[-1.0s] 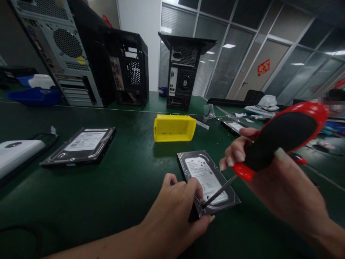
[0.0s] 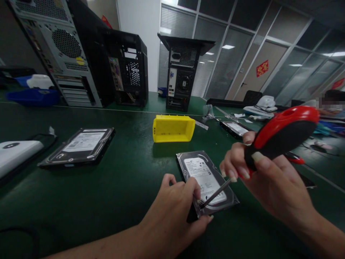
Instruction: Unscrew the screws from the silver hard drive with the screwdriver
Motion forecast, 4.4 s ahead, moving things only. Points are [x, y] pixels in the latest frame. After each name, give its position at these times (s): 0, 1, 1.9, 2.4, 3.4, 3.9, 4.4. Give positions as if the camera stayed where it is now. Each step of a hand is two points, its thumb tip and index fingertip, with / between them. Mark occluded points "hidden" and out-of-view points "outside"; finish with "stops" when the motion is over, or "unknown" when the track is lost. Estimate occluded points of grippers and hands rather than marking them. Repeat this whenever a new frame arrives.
red and black screwdriver: [259, 152] [259, 156] [266, 156] [260, 155] [262, 154] [258, 156] [256, 155]
left hand: [208, 220]/[200, 202] [205, 218]/[188, 229] stops
right hand: [257, 156]/[246, 145] [258, 158]/[248, 148] [278, 147]/[259, 143] [293, 135]/[259, 138] [327, 139]/[264, 131] [337, 139]/[255, 121] [320, 134]/[250, 124]

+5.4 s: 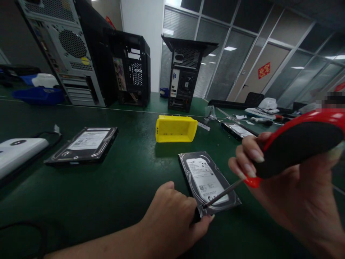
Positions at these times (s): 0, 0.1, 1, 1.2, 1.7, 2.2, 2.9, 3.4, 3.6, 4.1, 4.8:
red and black screwdriver: [269, 161] [267, 159] [264, 157] [271, 161] [265, 157] [261, 158] [255, 153] [263, 158] [260, 157] [265, 156] [267, 141]
right hand: [332, 144]/[263, 143] [334, 143]/[258, 136] [303, 147]/[262, 123] [290, 152]/[274, 134] [280, 147]/[258, 127] [288, 141]/[257, 142] [292, 133]/[253, 126] [297, 136]/[266, 137] [294, 135]/[264, 132] [304, 134]/[266, 131] [261, 123]/[256, 127]

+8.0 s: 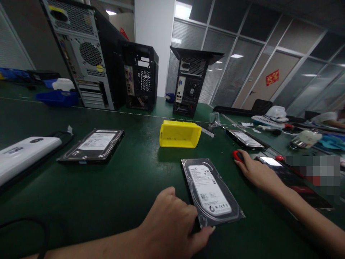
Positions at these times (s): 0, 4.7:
red and black screwdriver: [242, 160] [221, 163]

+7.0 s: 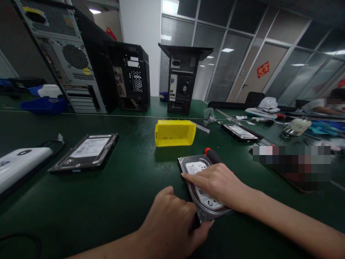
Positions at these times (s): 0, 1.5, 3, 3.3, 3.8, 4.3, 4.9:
red and black screwdriver: [216, 158] [216, 158] [216, 158] [216, 158] [224, 168] [218, 123] [205, 130]
left hand: [206, 224]/[190, 233] [207, 224]/[190, 233] [206, 224]/[190, 233] [208, 225]/[189, 233] [208, 227]/[187, 234] [212, 244]/[182, 223] [190, 192]/[183, 184]
right hand: [197, 185]/[183, 175] [195, 183]/[184, 178] [199, 180]/[187, 176] [210, 155]/[214, 150] [217, 168]/[217, 159] [219, 119]/[211, 120] [206, 128]/[199, 117]

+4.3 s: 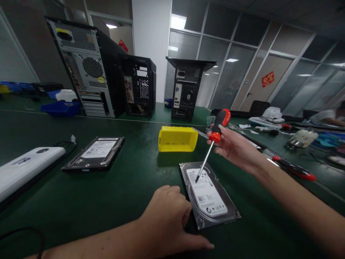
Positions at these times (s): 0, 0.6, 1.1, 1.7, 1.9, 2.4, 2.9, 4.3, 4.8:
red and black screwdriver: [217, 132] [205, 138] [199, 138] [196, 139] [195, 139] [192, 140] [193, 140] [196, 139] [192, 140]
left hand: [208, 249]/[181, 226] [189, 197]/[183, 188] [186, 196]/[183, 184] [184, 193]/[183, 182] [184, 193]/[184, 182] [183, 192]/[184, 181] [184, 187]/[184, 181] stops
right hand: [219, 128]/[211, 128] [205, 137]/[200, 126] [203, 139]/[199, 131] [201, 142]/[196, 133] [201, 142]/[197, 135] [200, 143]/[197, 137] [202, 142]/[198, 133] [186, 138]/[194, 126] [194, 123]/[191, 101]

